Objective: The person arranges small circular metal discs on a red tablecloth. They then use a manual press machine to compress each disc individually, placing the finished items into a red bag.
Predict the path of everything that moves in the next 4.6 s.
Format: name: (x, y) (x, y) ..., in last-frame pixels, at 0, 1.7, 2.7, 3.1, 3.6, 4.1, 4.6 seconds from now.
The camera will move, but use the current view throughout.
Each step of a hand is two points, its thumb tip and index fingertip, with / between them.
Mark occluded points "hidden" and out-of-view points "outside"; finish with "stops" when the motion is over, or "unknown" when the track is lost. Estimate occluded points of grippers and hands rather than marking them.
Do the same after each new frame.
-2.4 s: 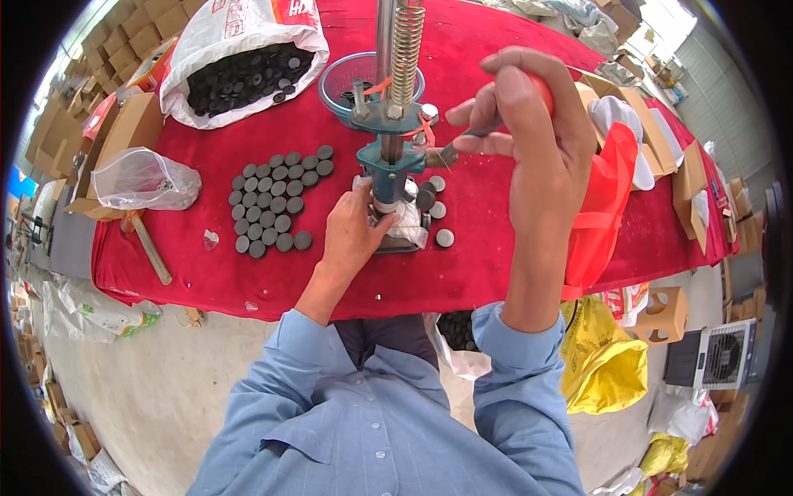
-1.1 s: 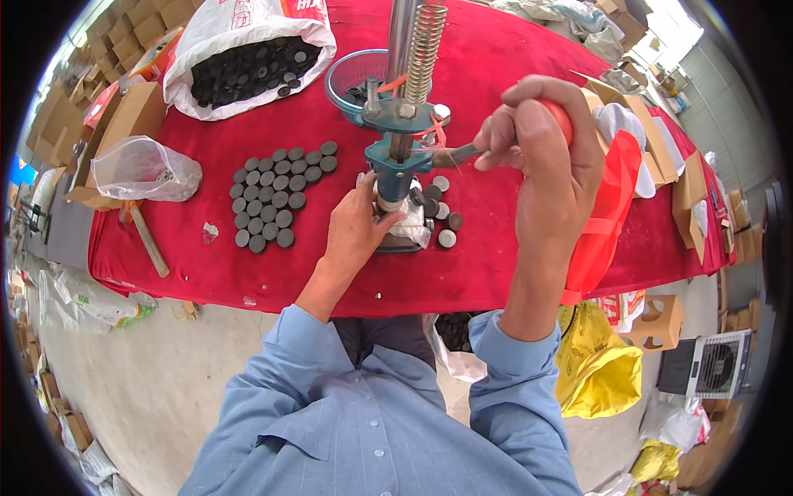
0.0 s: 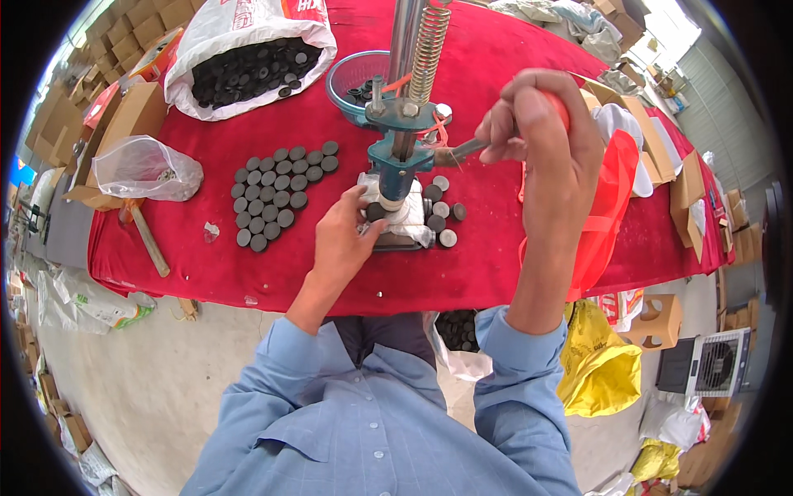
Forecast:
press lever with orange knob: (501, 134) (506, 148) (469, 238) (470, 237) (504, 148) (498, 160) (473, 232)
dark round disc: (286, 218) (378, 215) hidden hidden hidden hidden hidden
dark round disc: (258, 243) (258, 243) (257, 249) (266, 254) (383, 215) (386, 209) hidden
left hand: (379, 223)/(363, 187) (386, 223)/(365, 180) (268, 254)/(260, 236) (277, 257)/(265, 240) (383, 222)/(365, 188) (397, 216)/(377, 182) (281, 246)/(273, 229)
right hand: (520, 95)/(506, 94) (530, 114)/(510, 108) (461, 318)/(474, 291) (458, 317)/(472, 291) (516, 117)/(507, 114) (518, 152)/(512, 136) (462, 312)/(475, 281)

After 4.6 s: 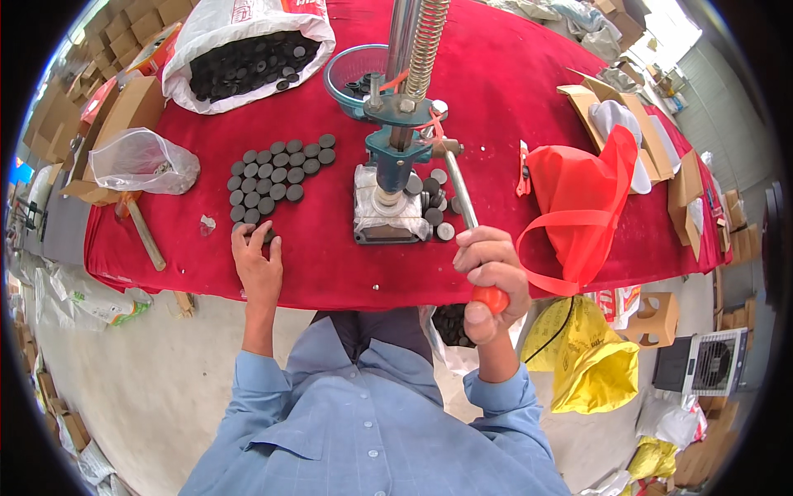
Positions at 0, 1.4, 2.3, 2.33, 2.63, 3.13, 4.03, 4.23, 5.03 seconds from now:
press lever with orange knob: (471, 223) (480, 206) (473, 215) (467, 221) (469, 219) (486, 112) (477, 196) (488, 137) (465, 226)
dark round disc: (295, 192) (312, 212) hidden hidden hidden hidden hidden hidden hidden
dark round disc: (238, 229) (238, 229) (238, 229) (238, 229) (239, 235) (377, 200) hidden hidden hidden
dark round disc: (252, 217) (252, 217) (252, 217) (252, 217) (252, 217) (252, 217) (270, 226) (345, 207) hidden
left hand: (277, 240)/(269, 223) (320, 217)/(313, 195) (321, 214)/(306, 191) (298, 217)/(284, 198) (247, 242)/(237, 226) (387, 208)/(372, 172) (283, 231)/(271, 210) (350, 218)/(337, 188) (291, 215)/(283, 196)
right hand: (460, 305)/(473, 273) (478, 276)/(484, 239) (484, 286)/(486, 243) (470, 304)/(476, 264) (468, 306)/(472, 269) (524, 54)/(491, 77) (495, 278)/(493, 223) (534, 113)/(513, 90) (470, 321)/(476, 287)

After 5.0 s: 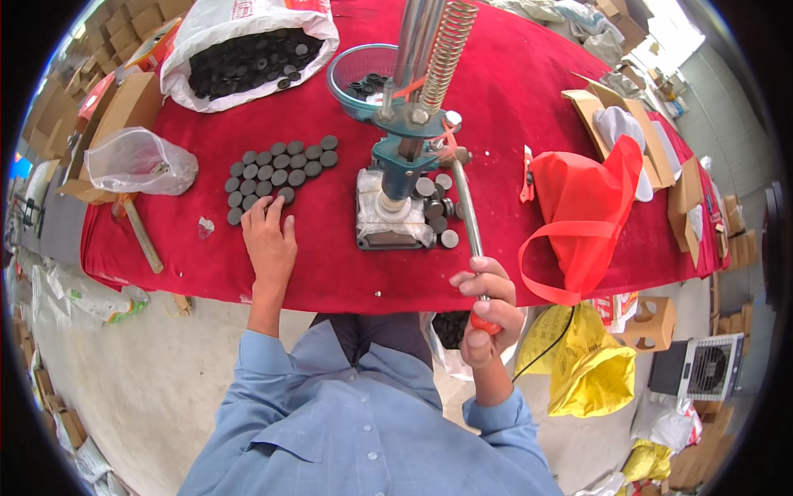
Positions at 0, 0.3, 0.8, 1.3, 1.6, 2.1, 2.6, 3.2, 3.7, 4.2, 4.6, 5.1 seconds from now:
press lever with orange knob: (473, 238) (487, 228) (511, 132) (474, 240) (502, 200) (509, 137) (473, 238) (509, 131) (482, 233) (474, 237) (509, 189) (486, 231)
dark round disc: (273, 208) (282, 222) (387, 207) hidden hidden hidden hidden hidden hidden hidden hidden hidden
dark round disc: (286, 195) (286, 195) (286, 195) (289, 197) (349, 203) (387, 204) hidden hidden hidden hidden hidden hidden
dark round disc: (328, 157) (328, 157) (328, 157) (328, 157) (328, 157) (328, 157) (326, 160) (382, 205) hidden hidden hidden hidden
dark round disc: (296, 177) (296, 177) (296, 177) (296, 177) (296, 177) (296, 177) (296, 177) (296, 177) (304, 186) (311, 195) (374, 204) hidden
left hand: (292, 216)/(284, 197) (294, 223)/(285, 203) (397, 213)/(380, 180) (293, 206)/(287, 188) (345, 212)/(338, 184) (394, 212)/(380, 182) (333, 177)/(336, 155) (385, 217)/(375, 183) (321, 191)/(315, 169) (318, 203)/(310, 180) (384, 216)/(370, 179) (353, 194)/(342, 168)
right hand: (476, 334)/(483, 300) (491, 307)/(498, 266) (552, 85)/(520, 75) (466, 330)/(475, 298) (512, 261)/(511, 223) (548, 96)/(525, 92) (470, 333)/(474, 297) (547, 82)/(514, 92) (479, 321)/(481, 284) (467, 326)/(469, 296) (525, 216)/(513, 188) (478, 320)/(479, 284)

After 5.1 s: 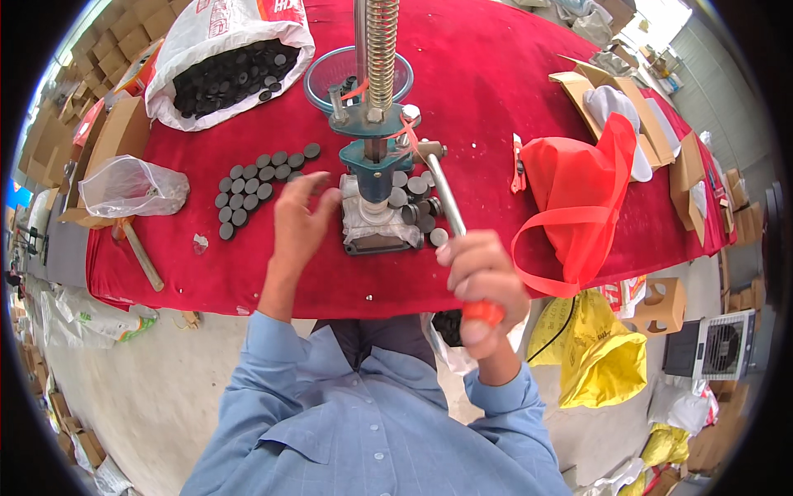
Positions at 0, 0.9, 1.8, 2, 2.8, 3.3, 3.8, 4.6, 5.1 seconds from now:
press lever with orange knob: (458, 228) (468, 143) (462, 212) (473, 165) (459, 123) (459, 202) (459, 209) (452, 233) (475, 155)
dark round disc: (295, 177) (364, 210) hidden hidden hidden hidden hidden hidden hidden
dark round disc: (312, 150) (312, 150) (313, 174) (322, 180) (362, 209) hidden hidden hidden hidden
dark round disc: (296, 160) (296, 160) (296, 160) (296, 160) (296, 160) (296, 160) (321, 197) hidden hidden
dark round disc: hidden hidden hidden (280, 175) (280, 175) (280, 175) (280, 175) (311, 191) (334, 202)
left hand: (337, 199)/(324, 174) (383, 215)/(359, 179) (323, 187)/(323, 168) (313, 215)/(312, 190) (375, 216)/(345, 174) (328, 191)/(317, 168) (332, 207)/(323, 184) (288, 187)/(286, 167) (336, 211)/(320, 177)
right hand: (456, 322)/(456, 284) (501, 108)/(474, 111) (461, 301)/(464, 259) (488, 191)/(476, 169) (510, 60)/(470, 88) (489, 295)/(473, 250) (475, 305)/(468, 261) (447, 335)/(448, 302) (516, 154)/(493, 132)

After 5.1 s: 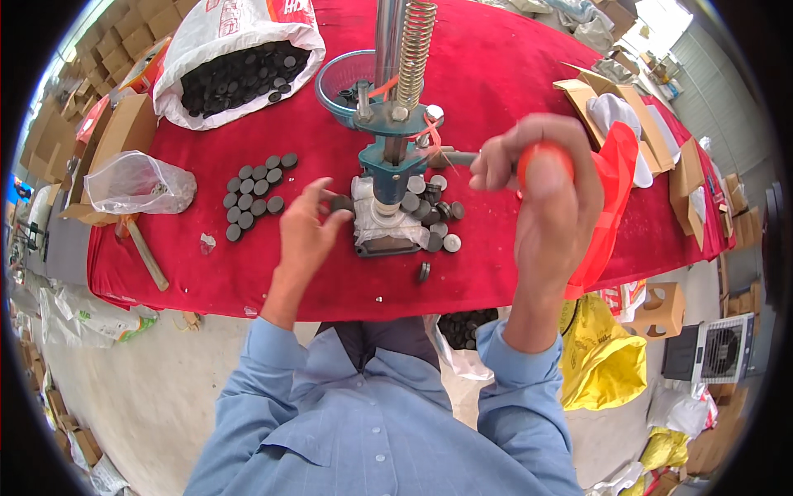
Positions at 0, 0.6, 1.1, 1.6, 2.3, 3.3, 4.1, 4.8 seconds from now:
press lever with orange knob: (491, 161) (462, 236) (478, 199) (478, 139) (460, 237) (481, 155) (461, 232) (477, 162)
dark round disc: (275, 205) (275, 205) (288, 217) (374, 214) hidden hidden hidden hidden
dark round disc: (233, 232) (233, 232) (233, 232) (233, 232) (231, 234) (372, 214) hidden hidden
dark round disc: (245, 219) (245, 219) (245, 219) (245, 219) (245, 219) (245, 219) (249, 236) hidden
left hand: (343, 215)/(328, 181) (324, 215)/(311, 196) (297, 220)/(290, 205) (389, 221)/(366, 190) (247, 230)/(225, 216) (386, 218)/(371, 191) (256, 238)/(247, 220) (387, 220)/(370, 185)
right hand: (530, 160)/(507, 140) (471, 329)/(471, 294) (505, 261)/(494, 219) (521, 91)/(491, 101) (465, 334)/(466, 300) (524, 141)/(496, 141) (465, 332)/(463, 297) (535, 170)/(501, 155)

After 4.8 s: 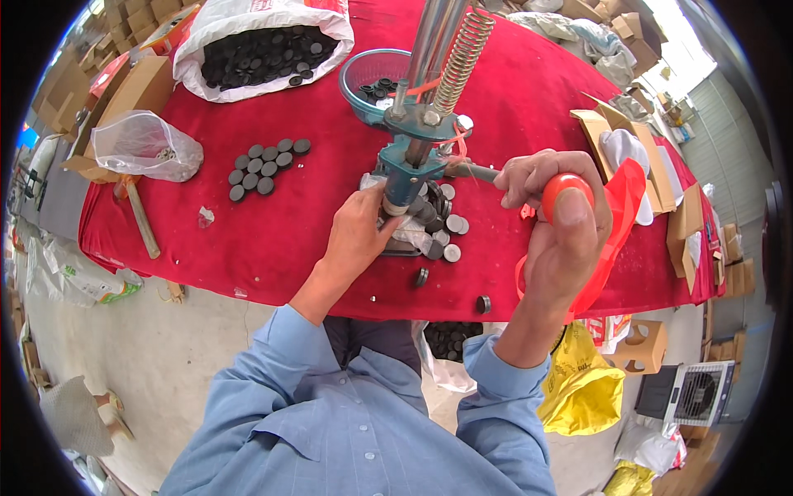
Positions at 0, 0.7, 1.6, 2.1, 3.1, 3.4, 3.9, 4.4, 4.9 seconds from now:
press lever with orange knob: (508, 180) (475, 240) (518, 177) (508, 207) (506, 209) (467, 238) (470, 242) (493, 228) (515, 182)
dark round disc: hidden hidden (364, 204) (386, 207) hidden hidden hidden hidden hidden
bunch of dark round discs: (258, 167) (258, 167) (258, 167) (258, 167) (258, 167) (261, 166) (328, 191) (338, 195) (342, 209)
left hand: (395, 220)/(384, 184) (300, 169)/(297, 147) (369, 217)/(353, 184) (379, 213)/(370, 187) (378, 213)/(363, 177) (271, 153)/(255, 135) (339, 202)/(340, 176) (346, 205)/(346, 181) (393, 218)/(376, 175)
right hand: (564, 197)/(530, 177) (468, 340)/(468, 304) (541, 181)/(509, 182) (511, 262)/(501, 237) (527, 259)/(501, 234) (452, 339)/(456, 310) (454, 337)/(458, 310) (486, 299)/(487, 272) (531, 194)/(510, 193)

